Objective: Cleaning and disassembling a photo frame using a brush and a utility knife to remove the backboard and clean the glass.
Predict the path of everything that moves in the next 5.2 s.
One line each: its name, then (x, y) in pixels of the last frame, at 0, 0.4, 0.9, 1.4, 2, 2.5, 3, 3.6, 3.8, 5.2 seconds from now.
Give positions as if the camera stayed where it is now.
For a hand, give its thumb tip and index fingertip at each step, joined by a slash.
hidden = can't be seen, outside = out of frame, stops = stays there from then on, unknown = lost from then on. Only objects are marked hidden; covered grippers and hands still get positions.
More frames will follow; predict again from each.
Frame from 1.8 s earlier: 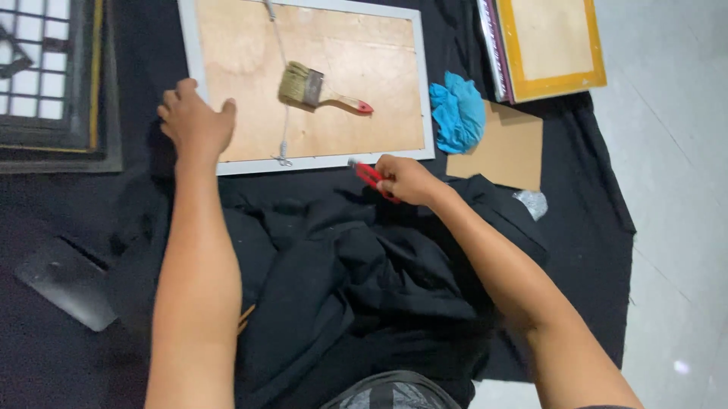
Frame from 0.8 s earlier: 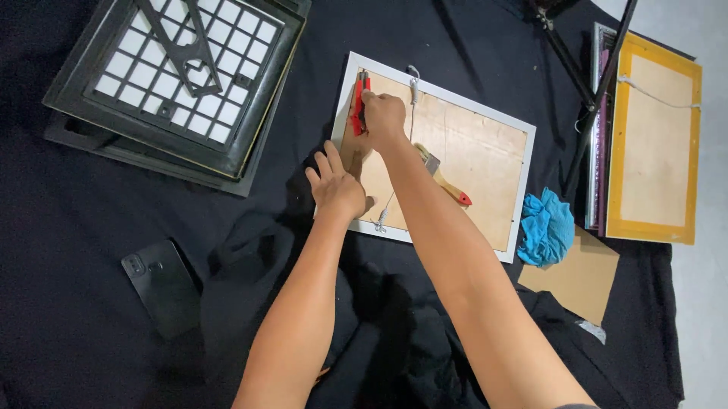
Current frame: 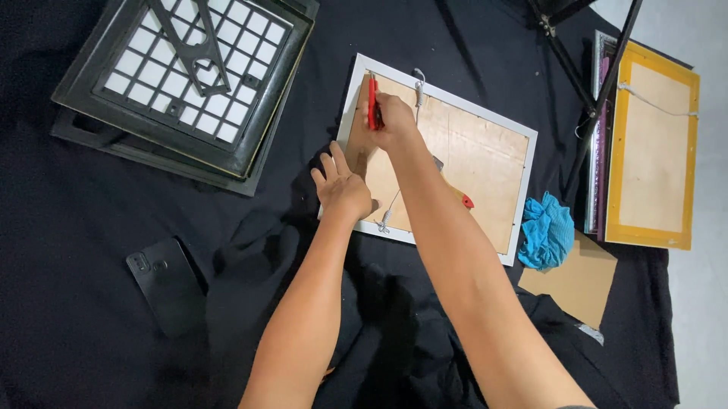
red utility knife: (373, 102) (394, 63) (376, 60) (373, 61) (375, 61) (375, 61) (404, 154) (416, 274) (417, 266) (417, 266)
wooden paintbrush with red tip: (453, 189) (453, 189) (453, 189) (453, 189) (453, 189) (453, 189) (453, 189) (453, 189) (453, 189) (548, 253)
left hand: (372, 198)/(356, 153) (372, 205)/(355, 155) (374, 204)/(354, 152) (369, 205)/(354, 154) (375, 205)/(353, 158) (373, 205)/(353, 156) (367, 177)/(338, 140) (361, 187)/(334, 145) (363, 174)/(340, 139) (351, 210)/(317, 151)
right hand: (382, 91)/(373, 97) (380, 78)/(389, 77) (370, 72)/(380, 58) (371, 71)/(382, 57) (370, 71)/(382, 57) (371, 73)/(383, 59) (396, 165)/(406, 164) (431, 288)/(424, 271) (448, 234)/(448, 221) (529, 236)/(528, 229)

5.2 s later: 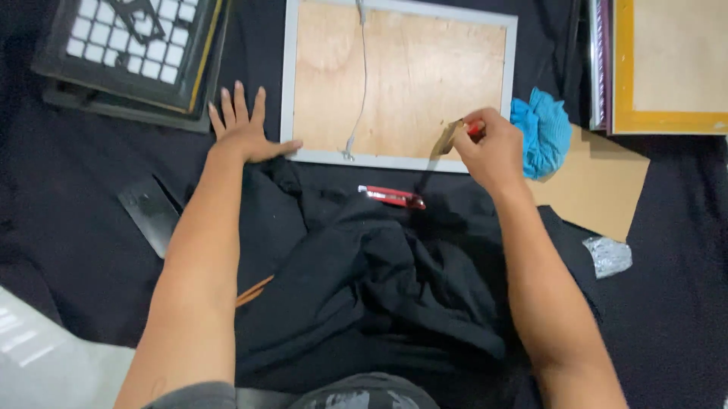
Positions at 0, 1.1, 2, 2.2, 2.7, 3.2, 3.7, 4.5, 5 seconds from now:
wooden paintbrush with red tip: (457, 135) (511, 113) (538, 117) (506, 139) (516, 119) (474, 130) (483, 130) (352, 134) (313, 147)
left hand: (298, 141)/(259, 90) (299, 141)/(252, 91) (300, 146)/(254, 96) (301, 147)/(255, 97) (300, 147)/(254, 97) (302, 147)/(256, 96) (304, 145)/(261, 94) (296, 126)/(258, 95) (293, 121)/(263, 95)
right hand: (464, 131)/(466, 124) (514, 105)/(514, 114) (540, 111)/(539, 124) (508, 133)/(517, 134) (514, 109)/(523, 130) (473, 117)/(478, 134) (478, 118)/(493, 130) (344, 123)/(367, 143) (312, 134)/(331, 150)

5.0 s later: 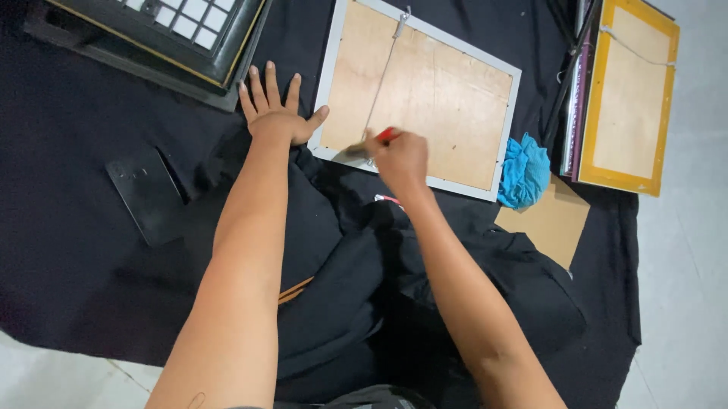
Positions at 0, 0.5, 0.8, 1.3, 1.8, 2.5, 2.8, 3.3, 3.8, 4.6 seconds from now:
wooden paintbrush with red tip: (366, 147) (333, 133) (355, 41) outside outside outside (436, 7) (466, 29) (516, 55) (501, 156)
left hand: (323, 111)/(288, 76) (309, 72)/(283, 63) (302, 65)/(277, 59) (310, 58)/(284, 61) (330, 82)/(282, 46) (344, 109)/(297, 45) (346, 109)/(300, 44) (346, 110)/(301, 48) (346, 110)/(297, 48) (345, 97)/(303, 39)
right hand: (371, 133)/(383, 153) (334, 133)/(332, 132) (356, 31)/(359, 47) outside outside outside (440, 14)/(436, 4) (469, 40)/(458, 22) (519, 54)/(519, 50) (500, 163)/(498, 155)

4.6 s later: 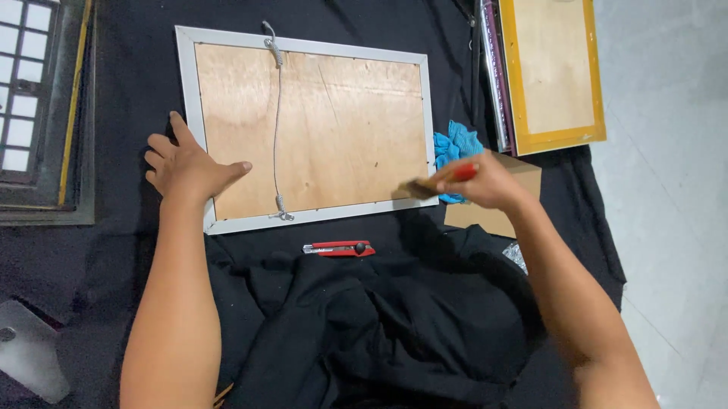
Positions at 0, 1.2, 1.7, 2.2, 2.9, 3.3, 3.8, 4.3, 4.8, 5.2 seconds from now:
wooden paintbrush with red tip: (436, 182) (459, 61) (461, 185) (441, 180) (398, 197) (404, 197) (413, 121) (401, 123) (406, 126) (378, 104)
left hand: (244, 164)/(172, 114) (250, 169)/(171, 116) (243, 157)/(174, 104) (224, 155)/(149, 109) (389, 226)/(380, 185) (404, 214)/(386, 209) (406, 136)/(403, 127) (393, 141)/(393, 130) (408, 147)/(390, 137) (377, 125)/(360, 116)
right hand: (435, 191)/(432, 180) (460, 56)/(459, 57) (464, 185)/(466, 188) (439, 185)/(433, 183) (405, 204)/(408, 205) (470, 160)/(470, 155) (531, 155)/(516, 156) (520, 158)/(509, 158) (525, 160)/(514, 153) (518, 167)/(510, 157)

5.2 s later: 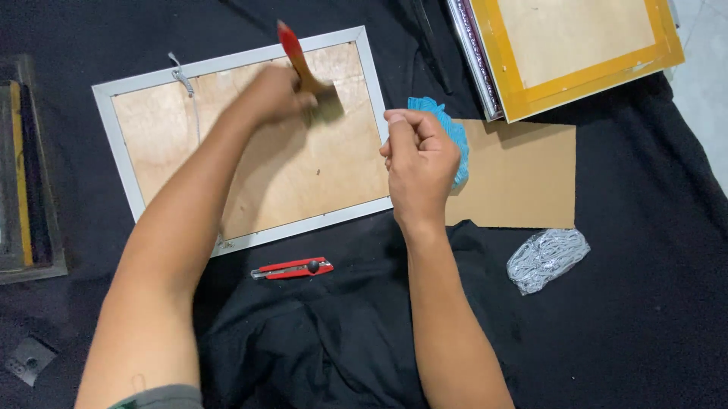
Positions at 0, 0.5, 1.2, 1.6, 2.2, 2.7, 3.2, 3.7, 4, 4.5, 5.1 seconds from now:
wooden paintbrush with red tip: (309, 80) (336, 167) (270, 73) (286, 160) (279, 159) (193, 33) (277, 197) (246, 136) (282, 252) (326, 204) (282, 85)
left hand: (312, 104)/(298, 98) (334, 188)/(318, 180) (279, 89)/(271, 81) (286, 176)/(277, 170) (286, 175)/(268, 171) (222, 53)/(192, 48) (281, 207)/(265, 209) (259, 153)/(238, 155) (275, 276)/(277, 258) (200, 225)/(138, 188) (220, 218)/(151, 177)
right hand: (398, 125)/(386, 115) (396, 124)/(384, 114) (391, 119)/(381, 118) (383, 124)/(373, 121) (381, 125)/(369, 120) (375, 125)/(362, 118) (322, 173)/(330, 146) (307, 211)/(318, 161) (282, 263)/(287, 247) (322, 213)/(313, 199) (276, 86)/(283, 85)

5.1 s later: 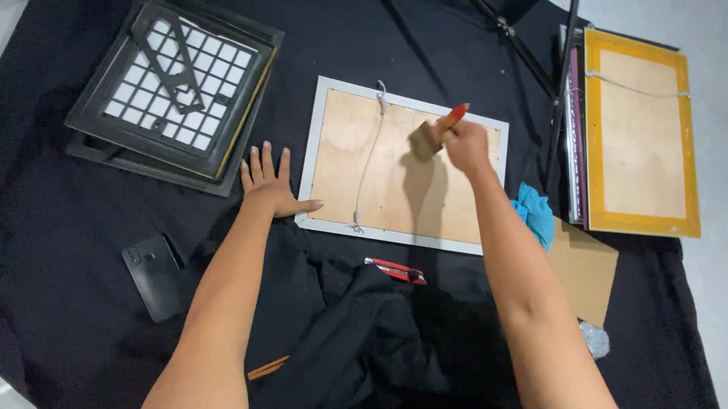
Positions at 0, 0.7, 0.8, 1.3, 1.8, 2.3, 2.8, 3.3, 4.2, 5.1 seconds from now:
red utility knife: (397, 270) (397, 270) (397, 270) (397, 270) (397, 270) (397, 270) (397, 270) (397, 270) (396, 248) (408, 231)
wooden paintbrush with red tip: (437, 133) (398, 84) (357, 121) (352, 77) (337, 66) (455, 283) (470, 294) stops
left hand: (319, 202)/(283, 149) (319, 213)/(286, 147) (318, 215)/(285, 148) (319, 219)/(282, 155) (313, 211)/(287, 145) (317, 187)/(274, 148) (308, 179)/(304, 174) (307, 190)/(302, 190) (322, 187)/(320, 181) (407, 241)/(407, 237)
right hand: (439, 132)/(437, 134) (408, 92)/(423, 106) (381, 137)/(393, 142) (370, 86)/(377, 86) (361, 70)/(359, 80) (422, 276)/(422, 268) (432, 245)/(427, 236) (531, 223)/(524, 216) (406, 259)/(410, 251) (418, 230)/(423, 258)

